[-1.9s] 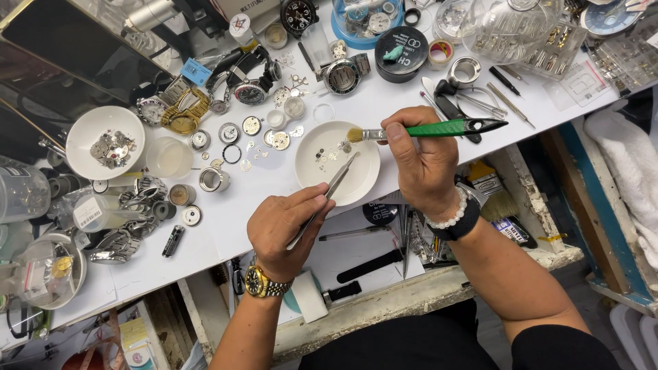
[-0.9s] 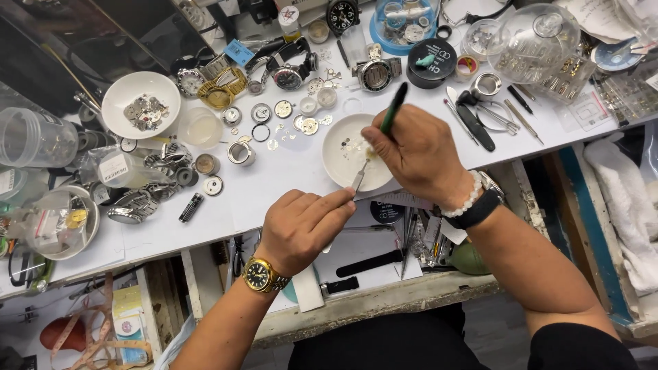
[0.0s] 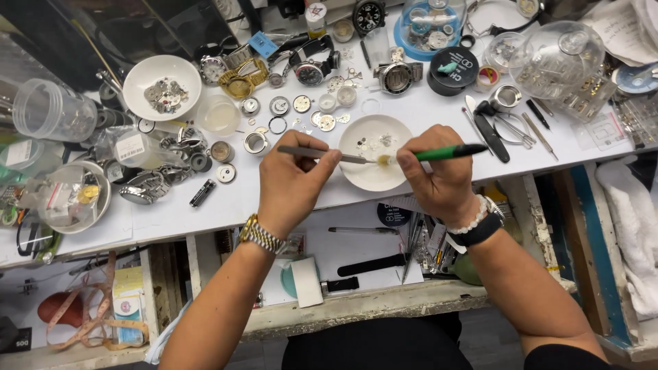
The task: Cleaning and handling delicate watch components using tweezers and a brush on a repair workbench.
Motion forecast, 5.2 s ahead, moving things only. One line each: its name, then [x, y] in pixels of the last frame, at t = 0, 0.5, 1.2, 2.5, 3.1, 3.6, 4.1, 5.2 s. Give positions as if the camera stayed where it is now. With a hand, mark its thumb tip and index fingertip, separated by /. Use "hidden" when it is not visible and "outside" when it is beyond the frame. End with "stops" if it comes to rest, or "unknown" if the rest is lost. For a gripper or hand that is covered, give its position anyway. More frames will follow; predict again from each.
green-handled brush: [434, 155] [430, 161] [471, 132] [467, 133] [409, 135] [409, 141] [453, 129] [456, 122]
metal tweezers: [325, 155] [322, 145] [266, 134] [338, 185] [339, 188] [336, 188] [332, 186] [313, 170]
left hand: [333, 154]/[322, 151] [334, 141]/[322, 140] [276, 129]/[263, 128] [349, 186]/[341, 175] [348, 185]/[342, 180] [346, 185]/[339, 181] [341, 184]/[336, 180] [319, 171]/[310, 166]
right hand: [400, 151]/[400, 159] [399, 155]/[398, 163] [444, 124]/[428, 136] [441, 127]/[426, 134] [386, 134]/[385, 140] [380, 140]/[385, 143] [422, 124]/[412, 133] [436, 113]/[415, 120]

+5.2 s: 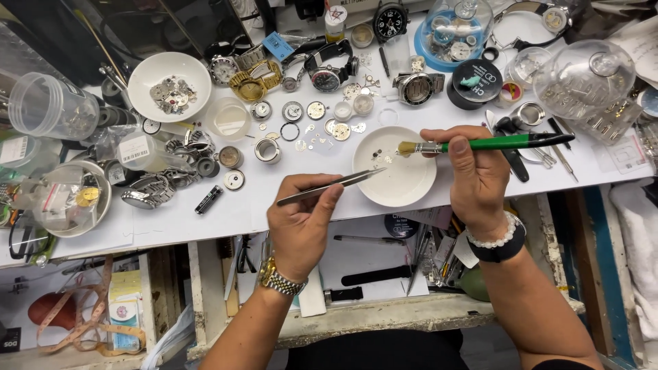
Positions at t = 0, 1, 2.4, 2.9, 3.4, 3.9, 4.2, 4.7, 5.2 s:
green-handled brush: [483, 144] [494, 176] [468, 155] [446, 160] [477, 152] [481, 154] [485, 155] stops
metal tweezers: [330, 186] [331, 190] [367, 213] [368, 211] [347, 208] [348, 189] [346, 192] [335, 208] [340, 230]
left hand: [336, 187]/[327, 181] [343, 192]/[330, 182] [360, 233]/[366, 226] [363, 232]/[369, 225] [357, 213]/[353, 201] [354, 192]/[348, 180] [355, 192]/[349, 185] [345, 212]/[337, 200] [355, 233]/[346, 221]
right hand: [463, 134]/[439, 138] [476, 167]/[451, 161] [440, 149]/[426, 156] [422, 157]/[414, 167] [449, 144]/[433, 150] [455, 144]/[437, 150] [459, 145]/[439, 151] stops

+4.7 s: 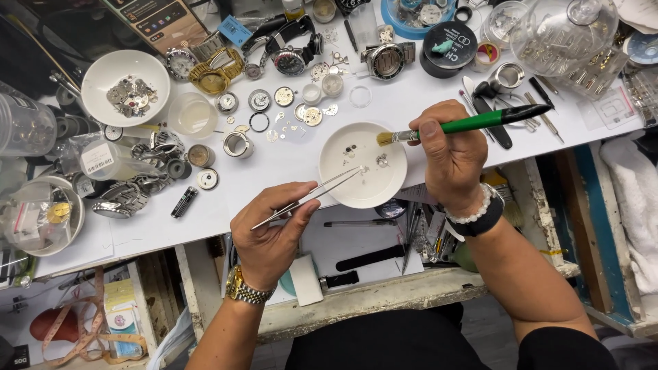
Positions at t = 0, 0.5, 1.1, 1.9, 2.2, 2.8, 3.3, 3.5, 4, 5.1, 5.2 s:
green-handled brush: [463, 124] [462, 126] [465, 126] [421, 137] [400, 147] [411, 145] [413, 141] [414, 141] [413, 144] [454, 130] [455, 129]
metal tweezers: [307, 197] [315, 220] [314, 212] [314, 205] [313, 207] [315, 206] [315, 205] [316, 205] [319, 203] [336, 212] [337, 212]
left hand: [318, 200]/[308, 190] [331, 221]/[320, 210] [326, 210]/[317, 201] [325, 203]/[318, 195] [325, 203]/[319, 197] [327, 201]/[322, 197] [328, 198]/[322, 195] [328, 199]/[321, 195] [330, 199]/[323, 195] [339, 214]/[348, 208] [339, 214]/[349, 207]
right hand: [434, 117]/[414, 128] [434, 118]/[414, 128] [436, 120]/[417, 131] [391, 141]/[385, 149] [372, 151]/[367, 156] [382, 149]/[376, 157] [385, 145]/[378, 154] [386, 148]/[379, 159] [384, 146]/[378, 155] [427, 127]/[410, 137] [426, 126]/[408, 136]

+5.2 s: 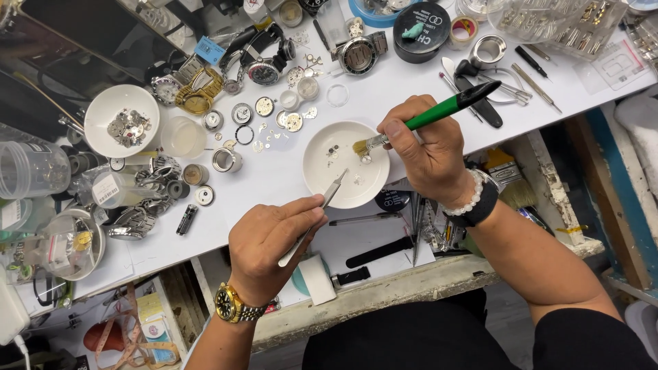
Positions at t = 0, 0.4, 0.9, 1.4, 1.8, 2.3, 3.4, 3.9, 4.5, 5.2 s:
green-handled brush: [427, 117] [422, 145] [393, 170] [391, 151] [386, 159] [391, 164] [390, 169] [389, 165] [425, 142] [419, 145]
metal tweezers: [316, 216] [285, 185] [275, 167] [276, 162] [274, 159] [272, 155] [274, 156] [276, 157] [226, 143] [202, 151]
left hand: [319, 218]/[325, 210] [298, 180]/[287, 178] [286, 161]/[274, 160] [285, 159]/[273, 159] [283, 154]/[271, 155] [282, 149]/[271, 150] [281, 152]/[269, 151] [284, 154]/[272, 153] [230, 136]/[217, 134] [209, 146]/[193, 136]
right hand: [395, 119]/[382, 131] [384, 141]/[377, 149] [350, 168]/[352, 165] [359, 151]/[358, 155] [350, 158]/[351, 160] [357, 159]/[353, 161] [354, 166]/[354, 172] [358, 163]/[358, 170] [390, 137]/[378, 144] [385, 138]/[375, 144]

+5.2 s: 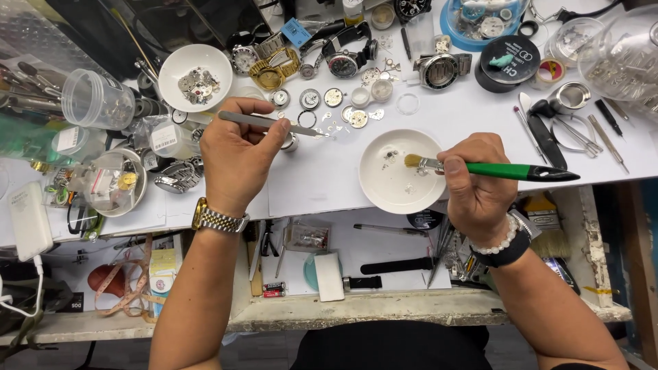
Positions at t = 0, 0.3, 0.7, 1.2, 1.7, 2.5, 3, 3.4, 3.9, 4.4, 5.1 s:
green-handled brush: [488, 170] [500, 176] [508, 164] [477, 176] [481, 169] [442, 173] [437, 172] [444, 173] [456, 179] [508, 156] [502, 158]
metal tweezers: [272, 124] [292, 149] [353, 196] [360, 216] [371, 221] [368, 221] [369, 221] [369, 220] [337, 169] [315, 140] [334, 102]
left hand: [281, 121]/[269, 108] [315, 149]/[295, 137] [365, 203]/[355, 188] [363, 225]/[368, 218] [366, 231]/[374, 227] [368, 229]/[367, 225] [368, 237]/[373, 229] [367, 235]/[372, 229] [344, 165]/[337, 165] [324, 133]/[315, 133] [341, 97]/[332, 96]
right hand: [455, 155]/[441, 158] [473, 163]/[458, 153] [479, 151]/[459, 152] [445, 167]/[435, 178] [451, 159]/[436, 168] [416, 170]/[409, 173] [411, 174]/[407, 176] [416, 173]/[412, 177] [419, 176]/[416, 186] [478, 146]/[456, 156] [472, 147]/[455, 155]

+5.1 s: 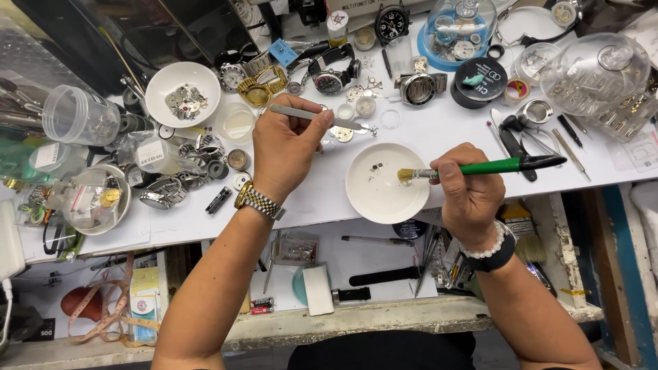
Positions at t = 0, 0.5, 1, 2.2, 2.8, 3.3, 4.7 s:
green-handled brush: [479, 169] [488, 170] [470, 168] [466, 172] [427, 184] [435, 179] [480, 169]
metal tweezers: [322, 118] [314, 127] [342, 208] [344, 213] [342, 220] [341, 217] [326, 204]
left hand: [329, 114]/[320, 112] [322, 123]/[307, 114] [351, 210]/[347, 201] [356, 209]/[350, 205] [352, 214]/[347, 212] [351, 215]/[346, 210] [335, 207]/[326, 197]
right hand: [452, 159]/[436, 167] [463, 159]/[445, 162] [440, 155]/[430, 152] [439, 167]/[424, 168] [397, 184]/[403, 188] [403, 178]/[403, 184] [452, 158]/[437, 158]

